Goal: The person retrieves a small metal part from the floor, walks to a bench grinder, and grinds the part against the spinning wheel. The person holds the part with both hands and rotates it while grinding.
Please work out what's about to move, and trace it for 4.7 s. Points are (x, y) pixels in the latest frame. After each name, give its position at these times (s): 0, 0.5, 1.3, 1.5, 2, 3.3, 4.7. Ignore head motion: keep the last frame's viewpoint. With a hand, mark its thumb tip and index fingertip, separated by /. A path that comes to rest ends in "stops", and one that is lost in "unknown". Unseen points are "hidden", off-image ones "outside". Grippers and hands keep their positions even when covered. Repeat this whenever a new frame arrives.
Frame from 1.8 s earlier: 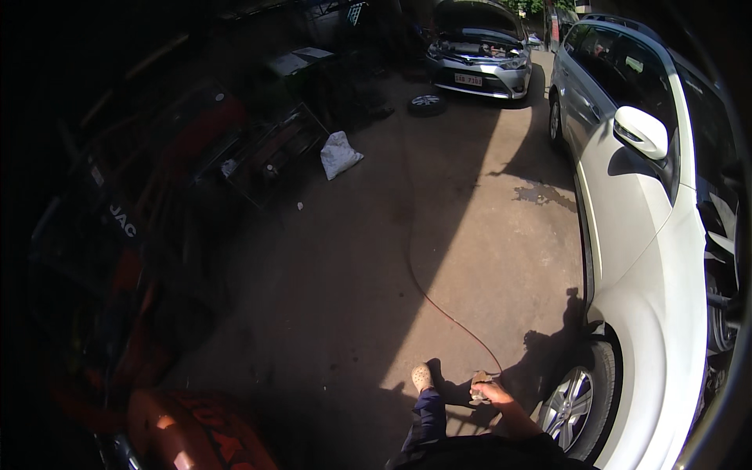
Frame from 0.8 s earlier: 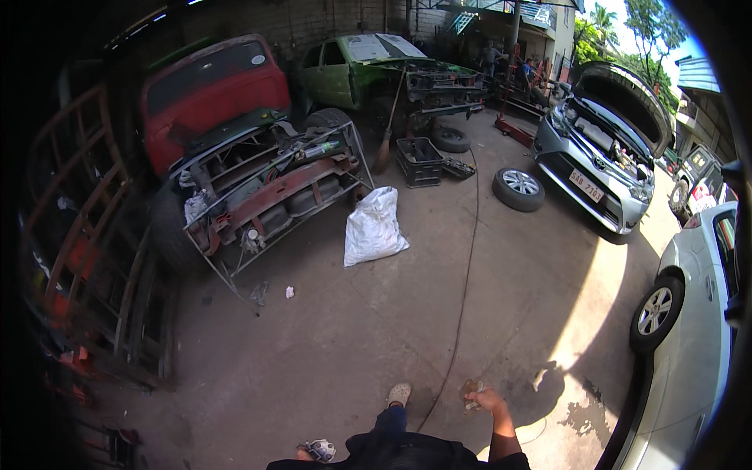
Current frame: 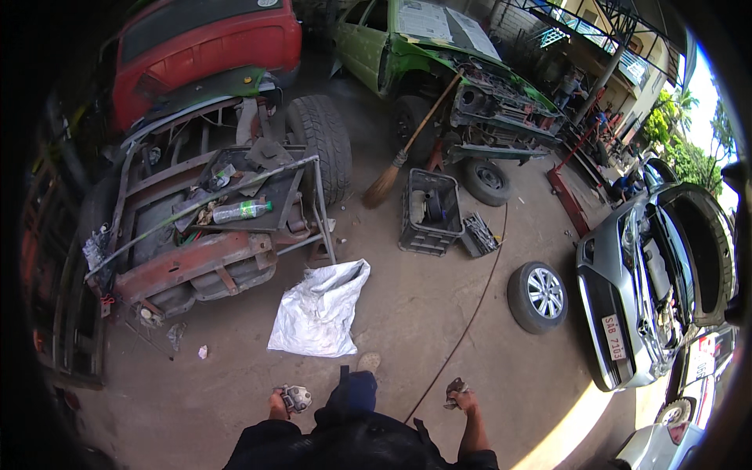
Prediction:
rusty metal door hinge: (295, 398) (365, 226) (347, 64) (341, 52) (321, 58) (297, 33) (251, 34)
rusty metal door hinge: (455, 392) (418, 213) (383, 88) (380, 83) (339, 38) (319, 42) (250, 29)
left hand: (281, 389)/(290, 390) (352, 220)/(360, 219) (346, 62)/(351, 61) (341, 50)/(346, 50) (319, 58)/(323, 57) (294, 33)/(297, 32) (250, 34)/(250, 34)
right hand: (450, 396)/(452, 397) (467, 290)/(468, 293) (386, 100)/(389, 102) (380, 94)/(383, 97) (340, 44)/(338, 47) (318, 46)/(319, 47) (253, 29)/(252, 30)

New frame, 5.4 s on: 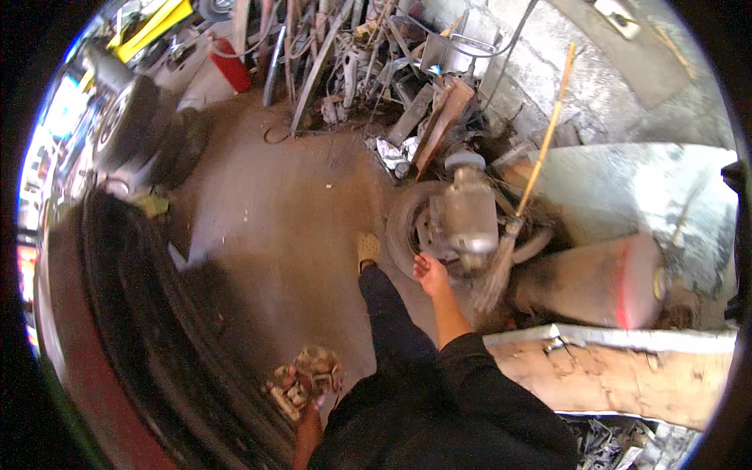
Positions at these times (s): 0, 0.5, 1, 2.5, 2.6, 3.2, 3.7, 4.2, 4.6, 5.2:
rusty metal door hinge: (288, 391) (249, 265) (261, 206) (161, 181) (153, 186) (132, 234) (280, 256) (385, 260) (395, 280) (405, 274)
rusty metal door hinge: (320, 369) (297, 259) (310, 168) (41, 271) (40, 265) hidden hidden hidden hidden hidden
left hand: (301, 403)/(313, 394) (248, 252)/(263, 257) (267, 199)/(284, 200) unknown
right hand: (427, 254)/(421, 255) (423, 227)/(422, 226) (414, 192)/(411, 200) (153, 181)/(157, 182) (146, 184)/(149, 184) (126, 214)/(119, 211) (268, 267)/(285, 270) (385, 276)/(390, 269) (411, 304)/(408, 287) (418, 293)/(412, 279)

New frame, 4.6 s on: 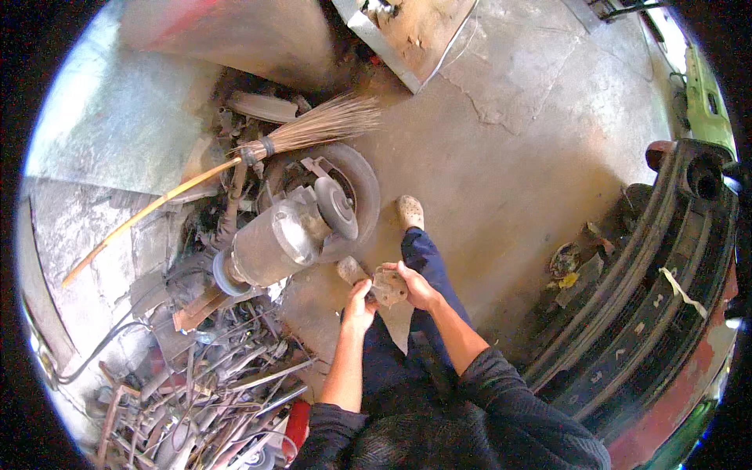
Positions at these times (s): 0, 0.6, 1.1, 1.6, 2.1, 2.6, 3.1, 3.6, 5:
rusty metal door hinge: (381, 286) (370, 262) (361, 249) (363, 247) (361, 255) (356, 257) (353, 258) (356, 256) (359, 247)
left hand: (368, 281)/(370, 278) (357, 267)/(371, 268) (350, 257)/(357, 259) (354, 250)/(364, 251) (349, 261)/(361, 256) (343, 265)/(358, 261) (337, 271)/(352, 264) (337, 275)/(351, 269) (353, 265)/(355, 259)
right hand: (399, 262)/(382, 264) (385, 237)/(372, 251) (374, 221)/(374, 244) (377, 218)/(371, 239) (373, 242)/(368, 249) (368, 247)/(368, 257) (361, 251)/(363, 261) (364, 249)/(361, 260) (366, 248)/(368, 256)

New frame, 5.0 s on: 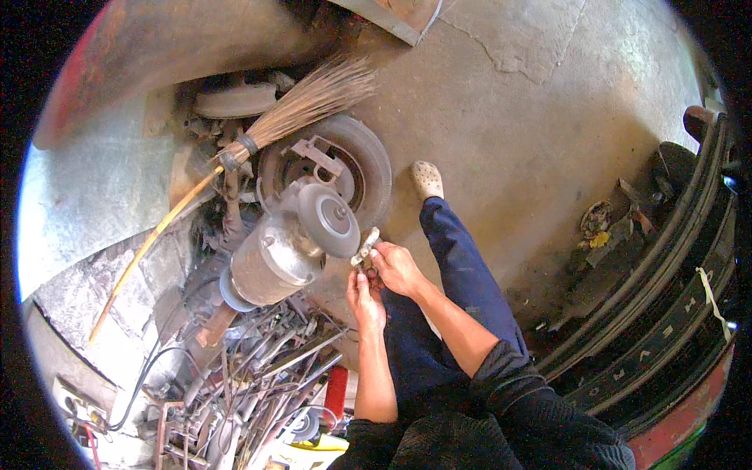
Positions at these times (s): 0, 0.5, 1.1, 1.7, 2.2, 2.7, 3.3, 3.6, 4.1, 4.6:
right hand: (372, 253)/(376, 259) (371, 247)/(374, 254) (368, 253)/(372, 260) (370, 255)/(373, 258) (374, 257)/(376, 252) (370, 265)/(371, 262) (366, 265)/(367, 262) (365, 268)/(368, 267) (362, 265)/(365, 266) (362, 277)/(366, 253)

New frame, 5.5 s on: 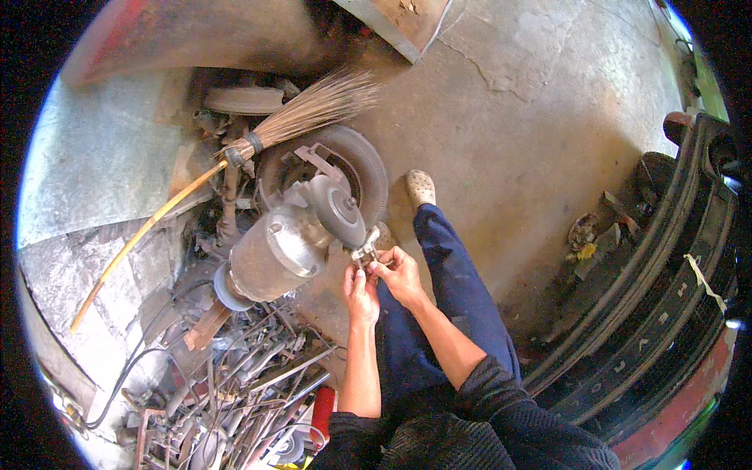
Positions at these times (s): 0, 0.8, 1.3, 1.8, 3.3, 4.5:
left hand: (360, 267)/(360, 255) (367, 282)/(364, 267) (370, 280)/(371, 268) (371, 277)/(372, 264) (360, 277)/(360, 262) (368, 264)/(370, 250)
right hand: (371, 263)/(378, 260) (375, 270)/(378, 253) (381, 270)/(383, 253) (382, 268)/(385, 252) (370, 266)/(372, 250) (377, 250)/(381, 236)

